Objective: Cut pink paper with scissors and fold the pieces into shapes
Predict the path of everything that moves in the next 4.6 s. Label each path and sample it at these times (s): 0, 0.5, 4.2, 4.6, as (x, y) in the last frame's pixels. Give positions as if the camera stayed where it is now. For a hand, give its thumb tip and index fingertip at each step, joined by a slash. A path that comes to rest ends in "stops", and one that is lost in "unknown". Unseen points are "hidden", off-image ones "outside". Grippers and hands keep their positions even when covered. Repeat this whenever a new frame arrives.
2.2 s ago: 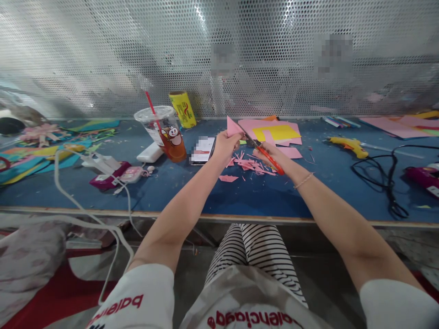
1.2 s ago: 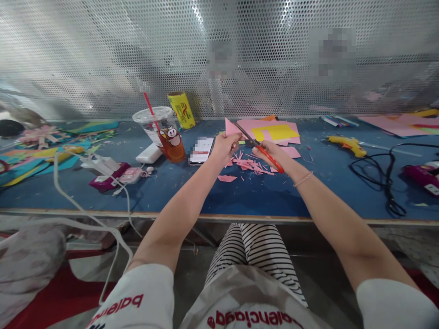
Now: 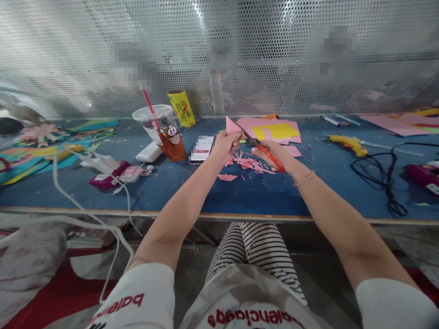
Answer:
red and yellow handled scissors: (258, 144) (258, 145) (263, 139) (279, 127)
small folded pink paper: (232, 126) (233, 126) (238, 128) (253, 142)
left hand: (244, 133)/(239, 137) (244, 134)/(241, 137) (242, 134)/(245, 133) (249, 146)/(262, 143)
right hand: (250, 151)/(263, 155) (251, 147)/(262, 155) (259, 140)/(265, 147) (261, 139)/(267, 140)

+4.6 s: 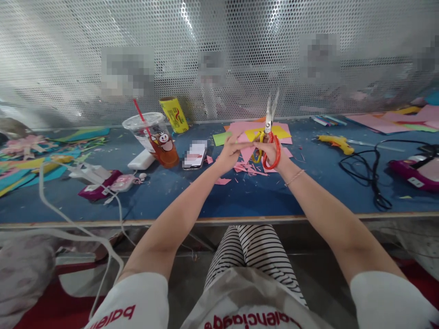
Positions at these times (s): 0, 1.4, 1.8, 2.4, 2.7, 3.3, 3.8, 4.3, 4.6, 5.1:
red and yellow handled scissors: (269, 131) (251, 148) (250, 149) (248, 151) (248, 150) (258, 162) stops
small folded pink paper: (246, 146) (235, 144) (236, 146) (236, 147) (236, 147) (237, 144) (246, 150) (246, 147) stops
left hand: (241, 150)/(254, 147) (232, 133)/(231, 145) (234, 136)/(231, 147) (234, 134)/(227, 148) (234, 134)/(228, 148) (232, 133)/(230, 145) (245, 145)/(244, 149) (247, 151)/(247, 146) (243, 148)/(245, 145) (239, 149)/(242, 145)
right hand: (252, 143)/(258, 143) (251, 158)/(253, 153) unknown

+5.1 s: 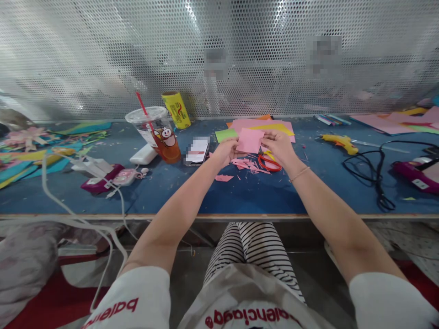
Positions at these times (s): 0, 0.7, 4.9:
red and yellow handled scissors: (263, 158) (263, 158) (256, 136)
small folded pink paper: (250, 141) (253, 153) (237, 131)
left hand: (241, 146)/(244, 142) (251, 157)/(245, 155) (239, 132)/(237, 138)
right hand: (260, 141)/(260, 135) (257, 143)/(252, 132) (253, 140)/(253, 153)

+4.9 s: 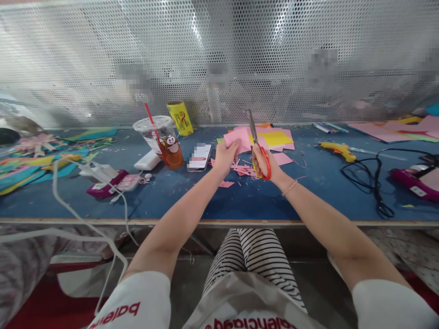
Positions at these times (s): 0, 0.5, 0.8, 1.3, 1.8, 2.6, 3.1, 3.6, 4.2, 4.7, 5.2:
red and yellow handled scissors: (257, 144) (261, 142) (263, 140) (265, 137) (265, 136) (269, 135) (264, 140) (270, 135) (268, 135) (266, 137) (266, 143)
small folded pink paper: (238, 139) (247, 141) (249, 149) (246, 148) (246, 148) (247, 147) (238, 140) (244, 143) (244, 141) (245, 139) (247, 144)
left hand: (240, 140)/(238, 145) (243, 146)/(242, 144) (247, 151)/(246, 148) (246, 146)/(244, 148) (237, 147)/(241, 146) (241, 148)/(243, 147) (242, 145)/(237, 140) (239, 142)/(241, 140) (238, 139)/(240, 140) (241, 141)/(240, 143) (244, 149)/(243, 148)

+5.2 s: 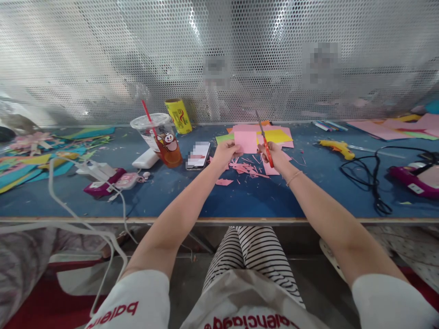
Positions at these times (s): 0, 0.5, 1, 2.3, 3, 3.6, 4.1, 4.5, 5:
red and yellow handled scissors: (265, 141) (266, 138) (267, 135) (255, 143) (271, 139) (275, 148) stops
small folded pink paper: (246, 142) (247, 144) (247, 149) (245, 145) (236, 142) (244, 147) (246, 149) stops
left hand: (242, 147)/(241, 146) (243, 148)/(243, 146) (251, 153)/(249, 148) (248, 144)/(246, 142) (240, 139)/(237, 140) (247, 144)/(245, 143) (248, 146)/(246, 146) stops
right hand: (258, 143)/(263, 147) (259, 142)/(262, 147) (255, 148)/(263, 145) (244, 158)/(250, 155) (265, 150)/(275, 148) (270, 157)/(278, 158) (271, 157)/(277, 158) unknown

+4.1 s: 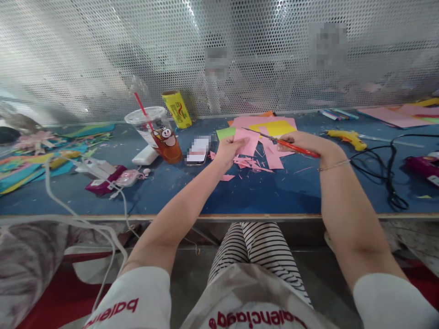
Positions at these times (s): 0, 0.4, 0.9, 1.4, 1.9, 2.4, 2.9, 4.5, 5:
red and yellow handled scissors: (279, 141) (279, 141) (281, 141) (280, 142) (279, 142) (278, 143) (271, 131) (258, 140) (256, 141)
small folded pink paper: (247, 142) (248, 142) (249, 142) (249, 143) (249, 143) (250, 143) (248, 144) (229, 127) (227, 125)
left hand: (250, 139)/(248, 139) (250, 138)/(246, 139) (252, 140)/(248, 141) (252, 141)/(249, 140) (253, 142)/(250, 143) (253, 143)/(250, 144) (251, 141)/(249, 140) (234, 128)/(233, 124) (231, 125)/(228, 123)

